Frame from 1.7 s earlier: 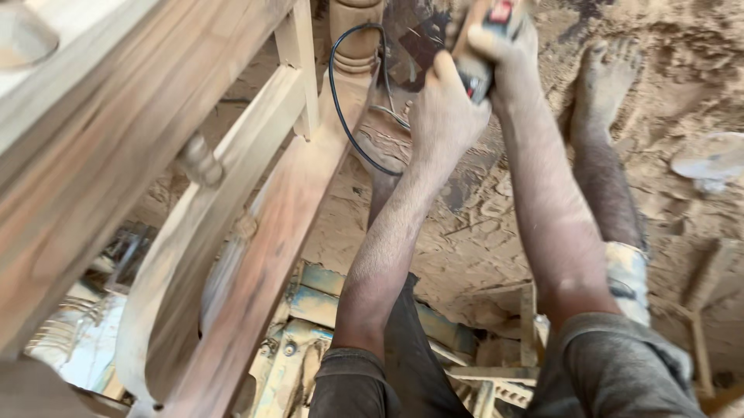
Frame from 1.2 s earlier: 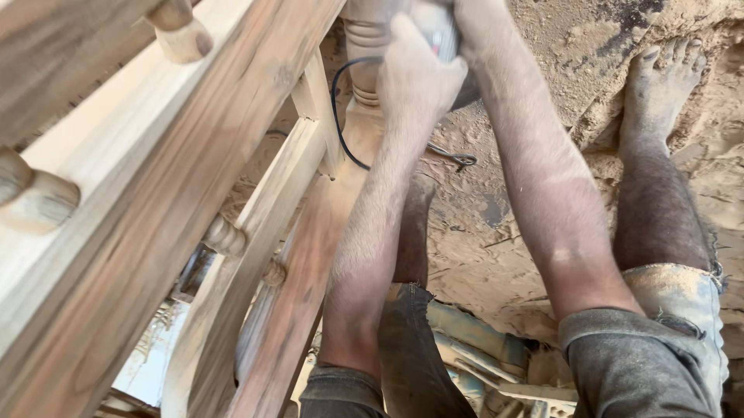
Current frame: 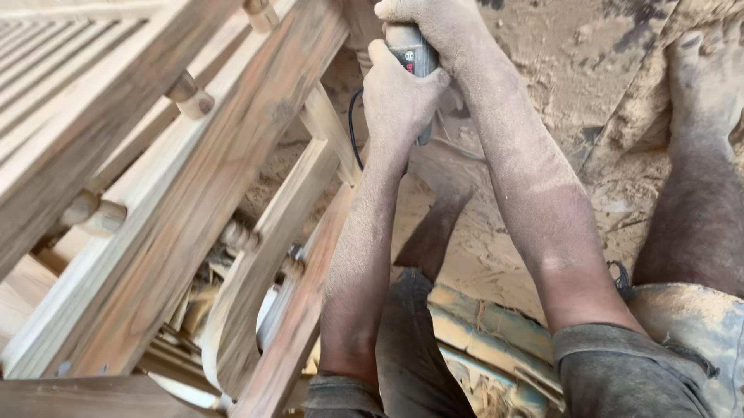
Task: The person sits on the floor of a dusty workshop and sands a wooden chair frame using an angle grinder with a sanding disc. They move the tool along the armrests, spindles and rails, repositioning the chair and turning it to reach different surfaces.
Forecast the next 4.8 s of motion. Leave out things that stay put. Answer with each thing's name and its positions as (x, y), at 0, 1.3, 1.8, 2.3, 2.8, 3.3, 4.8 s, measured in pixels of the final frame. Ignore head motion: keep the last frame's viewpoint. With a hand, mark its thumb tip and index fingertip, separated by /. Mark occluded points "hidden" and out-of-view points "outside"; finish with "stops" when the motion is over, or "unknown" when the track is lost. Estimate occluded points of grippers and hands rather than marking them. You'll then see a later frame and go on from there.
corded angle grinder with blue sanding disc: (409, 35) (419, 25) (428, 100) (407, 69) (410, 62) (419, 86) (533, 141)
left hand: (449, 71)/(399, 63) (448, 56)/(402, 39) (455, 144)/(412, 131) (435, 103)/(393, 83) (441, 95)/(397, 76) (448, 133)/(403, 114) (523, 226)/(489, 179)
right hand: (384, 20)/(395, 12) outside (408, 97)/(418, 78) (391, 50)/(402, 33) (395, 48)/(405, 35) (395, 81)/(409, 64) (523, 132)/(526, 99)

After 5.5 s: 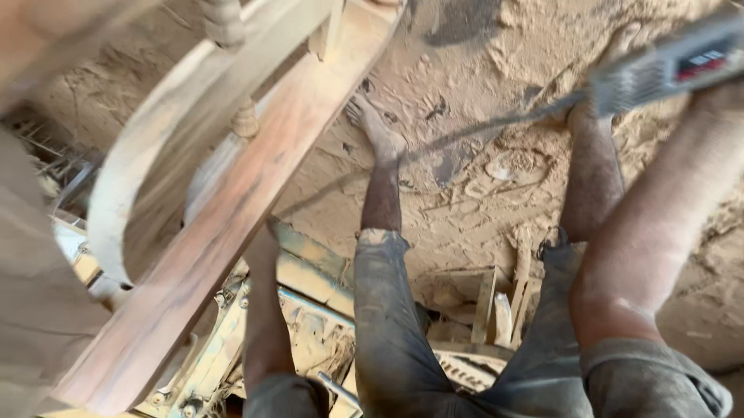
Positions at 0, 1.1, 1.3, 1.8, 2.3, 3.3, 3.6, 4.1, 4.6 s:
corded angle grinder with blue sanding disc: (692, 60) outside outside (435, 11) (436, 11) (440, 13) (428, 17) outside outside
left hand: (268, 223)/(259, 215) (452, 48)/(424, 8) (448, 36)/outside (443, 62)/(409, 32) (442, 66)/(409, 36) (450, 66)/(413, 36) (437, 73)/(405, 44) (445, 36)/(413, 0) (442, 36)/outside
right hand: outside outside outside outside outside outside (418, 4)/outside outside outside

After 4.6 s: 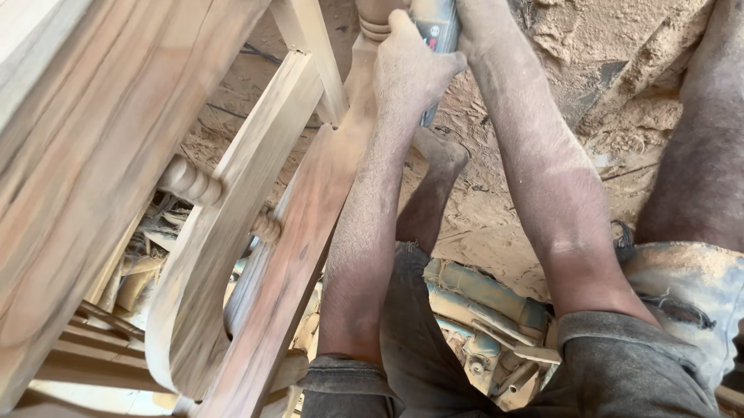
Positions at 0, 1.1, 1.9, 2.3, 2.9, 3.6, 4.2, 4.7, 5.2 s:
corded angle grinder with blue sanding disc: (436, 21) (425, 58) (437, 67) (455, 57) (447, 75) (462, 70) (461, 75) (458, 58) (501, 65)
left hand: (459, 61)/(412, 29) (449, 112)/(406, 90) (462, 120)/(419, 95) (476, 111)/(431, 86) (473, 127)/(432, 101) (491, 123)/(457, 81) (485, 129)/(450, 87) (488, 111)/(449, 71) (516, 126)/(485, 79)
right hand: outside (409, 48)/(419, 25) (421, 63)/(427, 39) (438, 51)/(443, 33) (428, 75)/(442, 39) (439, 72)/(471, 27) (438, 82)/(460, 36) (437, 63)/(460, 23) (476, 68)/(510, 22)

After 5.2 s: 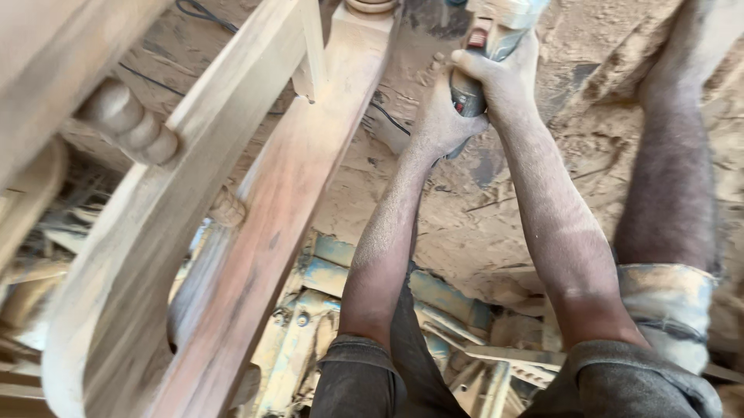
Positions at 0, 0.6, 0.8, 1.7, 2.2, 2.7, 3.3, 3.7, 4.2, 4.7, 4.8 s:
corded angle grinder with blue sanding disc: (482, 56) (615, 68) (699, 7) outside outside outside outside outside outside outside outside
left hand: (492, 120)/(463, 72) (592, 153)/(584, 92) (657, 108)/(607, 69) outside outside outside outside outside outside outside outside
right hand: (460, 54)/(494, 12) (575, 86)/(598, 35) (614, 61)/outside outside outside outside outside outside outside outside outside

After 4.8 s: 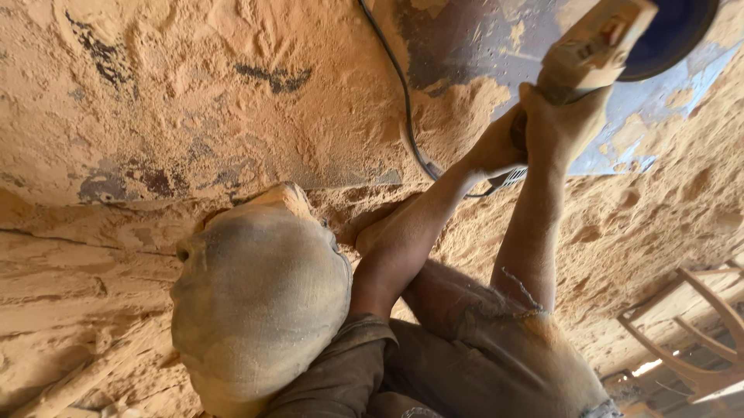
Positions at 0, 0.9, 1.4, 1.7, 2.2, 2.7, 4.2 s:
corded angle grinder with blue sanding disc: (570, 81) (587, 108) (553, 116) (522, 107) (574, 56) (624, 39) (477, 72)
left hand: (562, 161)/(557, 97) (550, 160)/(538, 115) (481, 156)/(486, 109) (448, 114)/(468, 71) (492, 55)/(529, 9) (546, 44)/outside (387, 82)/(410, 20)
right hand: (528, 91)/(595, 67) (553, 109)/(580, 85) (561, 118)/(568, 94) (555, 90)/(557, 80) (656, 28)/(641, 8) (739, 8)/outside (526, 65)/(519, 45)

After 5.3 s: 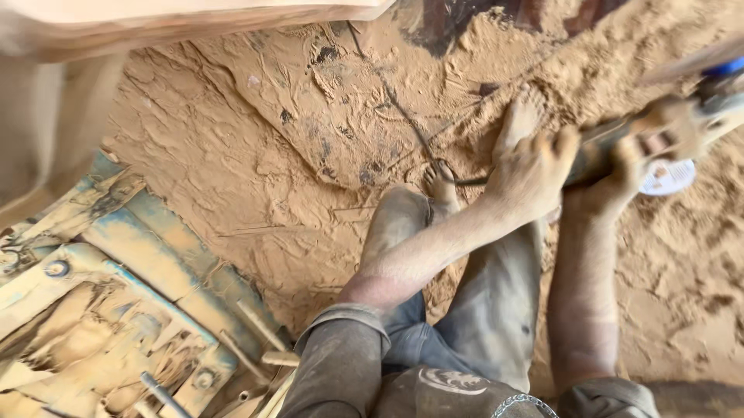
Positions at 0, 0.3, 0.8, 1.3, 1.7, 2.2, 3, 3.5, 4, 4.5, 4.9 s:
corded angle grinder with blue sanding disc: (622, 149) (565, 255) (530, 389) outside (622, 203) (508, 80) (447, 64) (451, 61) (449, 58) (449, 66) (469, 76)
left hand: (556, 166)/(560, 135) (502, 272)/(502, 239) (458, 404)/(447, 367) (534, 388)/(518, 369) (561, 262)/(538, 227) (533, 131)/(488, 116) (482, 87)/(452, 90) (489, 81)/(456, 84) (487, 79)/(454, 86) (491, 88)/(456, 90) (501, 109)/(471, 110)
right hand: (621, 140)/(618, 119) (550, 257)/(566, 229) (518, 397)/(531, 350) outside/(653, 407) (622, 196)/(619, 174) (486, 80)/(486, 56) (435, 67)/(437, 51) (440, 62)/(441, 42) (438, 59)/(439, 39) (440, 71)/(436, 50) (451, 58)/(453, 46)

